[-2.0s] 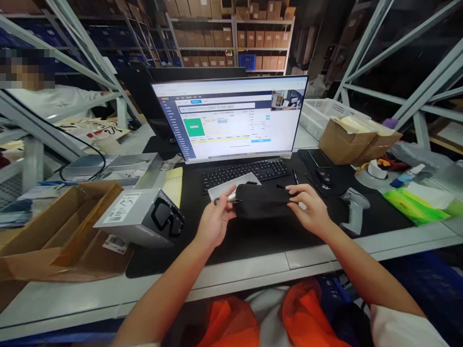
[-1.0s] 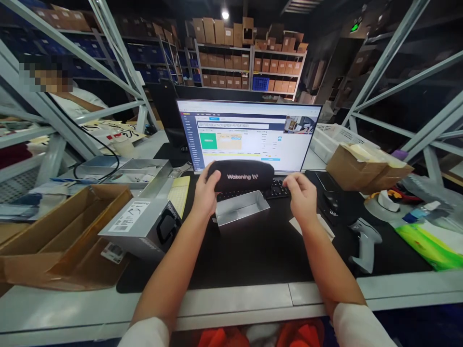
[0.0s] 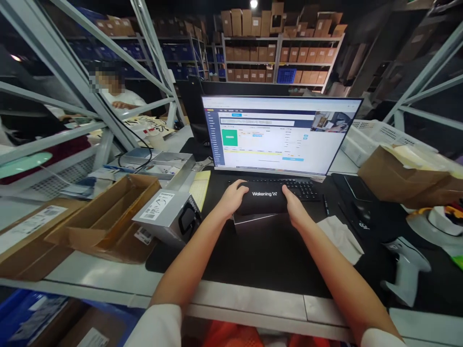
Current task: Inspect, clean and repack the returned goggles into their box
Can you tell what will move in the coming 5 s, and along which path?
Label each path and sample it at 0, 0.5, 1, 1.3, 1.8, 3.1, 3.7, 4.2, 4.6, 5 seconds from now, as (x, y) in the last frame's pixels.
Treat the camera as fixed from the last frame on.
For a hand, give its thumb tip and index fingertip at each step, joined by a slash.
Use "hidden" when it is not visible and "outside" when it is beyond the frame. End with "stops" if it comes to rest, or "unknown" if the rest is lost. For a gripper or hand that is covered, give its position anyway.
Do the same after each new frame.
black Wakening goggle case: (262, 198) (268, 199) (279, 192) (294, 178) (300, 175) (265, 207) (265, 217) (264, 224) (276, 223) (296, 237)
silver inner box tray: (257, 222) (257, 222) (257, 222) (263, 213) (288, 239) (266, 229) (257, 233) (255, 240) (263, 233) (279, 234)
silver box sleeve with goggle picture: (169, 218) (169, 218) (169, 218) (169, 218) (169, 218) (169, 218) (169, 218) (166, 219) (196, 210) (237, 198)
left hand: (246, 188)/(250, 184) (251, 193)/(254, 185) (238, 176)/(249, 174) (243, 208)/(241, 205) (277, 259)/(280, 252) (230, 202)/(243, 193) (248, 215)/(251, 201) (175, 230)/(159, 221) (185, 212)/(163, 203) (217, 194)/(222, 194)

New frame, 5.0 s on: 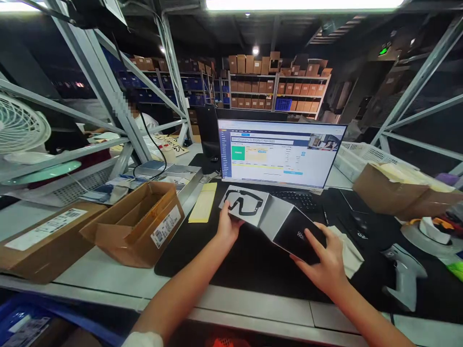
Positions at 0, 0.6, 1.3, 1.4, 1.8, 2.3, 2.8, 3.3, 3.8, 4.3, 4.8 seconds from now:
black Wakening goggle case: (300, 235) (279, 232) (297, 236) hidden hidden hidden hidden hidden hidden hidden hidden
silver inner box tray: (286, 227) (274, 236) (297, 242) hidden hidden hidden hidden hidden hidden hidden hidden
silver box sleeve with goggle picture: (244, 205) (236, 206) (256, 214) (273, 221) (267, 227) (273, 215) (277, 227) (279, 232) (267, 240) stops
gray barcode scanner: (405, 273) (405, 273) (405, 273) (405, 273) (405, 273) (403, 271) (438, 319) (355, 283) (350, 267) stops
black computer mouse: (360, 221) (360, 221) (360, 221) (360, 221) (360, 221) (360, 221) (360, 221) (360, 221) (367, 229) (357, 219) (362, 221)
left hand: (228, 200)/(231, 201) (219, 197)/(217, 197) (239, 209)/(233, 209) (251, 220)/(243, 213) (274, 267)/(267, 228) (266, 238)/(249, 207) (264, 235)/(259, 215) (262, 246)/(263, 214) (254, 257)/(257, 220) (255, 258)/(257, 222) (258, 260)/(258, 222)
right hand: (296, 249)/(304, 228) (285, 248)/(283, 228) (304, 249)/(309, 229) (304, 249)/(308, 228) (299, 242)/(285, 236) (389, 267)/(409, 280) (416, 312)/(406, 301) (341, 274)/(342, 275) (361, 226)/(364, 235) (351, 218)/(355, 210) (354, 221)/(355, 212)

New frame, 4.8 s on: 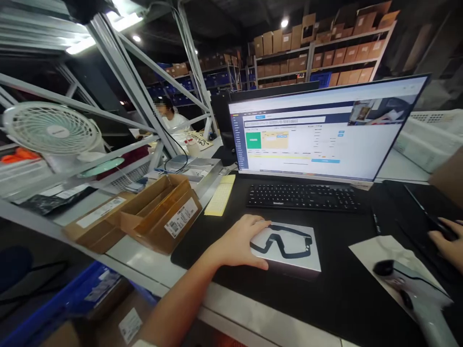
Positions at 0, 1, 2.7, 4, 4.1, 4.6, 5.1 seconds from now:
black computer mouse: (449, 233) (438, 229) hidden hidden hidden hidden (445, 235)
yellow sticker sheet: (221, 195) (221, 195) (219, 188) (241, 204) (241, 204) (234, 199) (233, 197)
left hand: (268, 269)/(271, 222) (265, 260)/(269, 220) (222, 178)/(221, 171) (238, 189)/(246, 165) (238, 188)/(246, 165) (233, 183)/(238, 160) (230, 181)/(237, 161)

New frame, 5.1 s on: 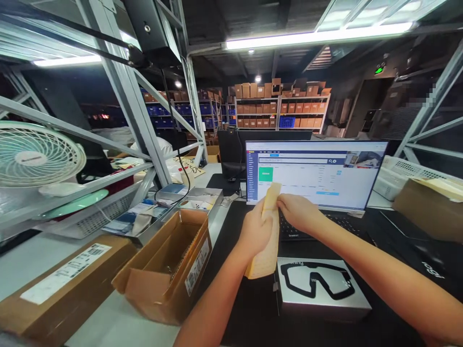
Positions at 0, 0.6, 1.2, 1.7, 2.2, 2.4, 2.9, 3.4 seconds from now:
yellow sticker sheet: (265, 233) (263, 229) (265, 226) (251, 220) (241, 233) (238, 237) stops
left hand: (269, 218)/(274, 197) (266, 214)/(268, 197) (266, 214)/(265, 194) (249, 206)/(245, 191) unknown
right hand: (279, 202)/(278, 208) (276, 200)/(276, 206) (274, 196)/(276, 206) (292, 203)/(290, 212) (383, 259)/(380, 270) (394, 274)/(391, 286) (426, 291)/(423, 303) (359, 301)/(371, 307)

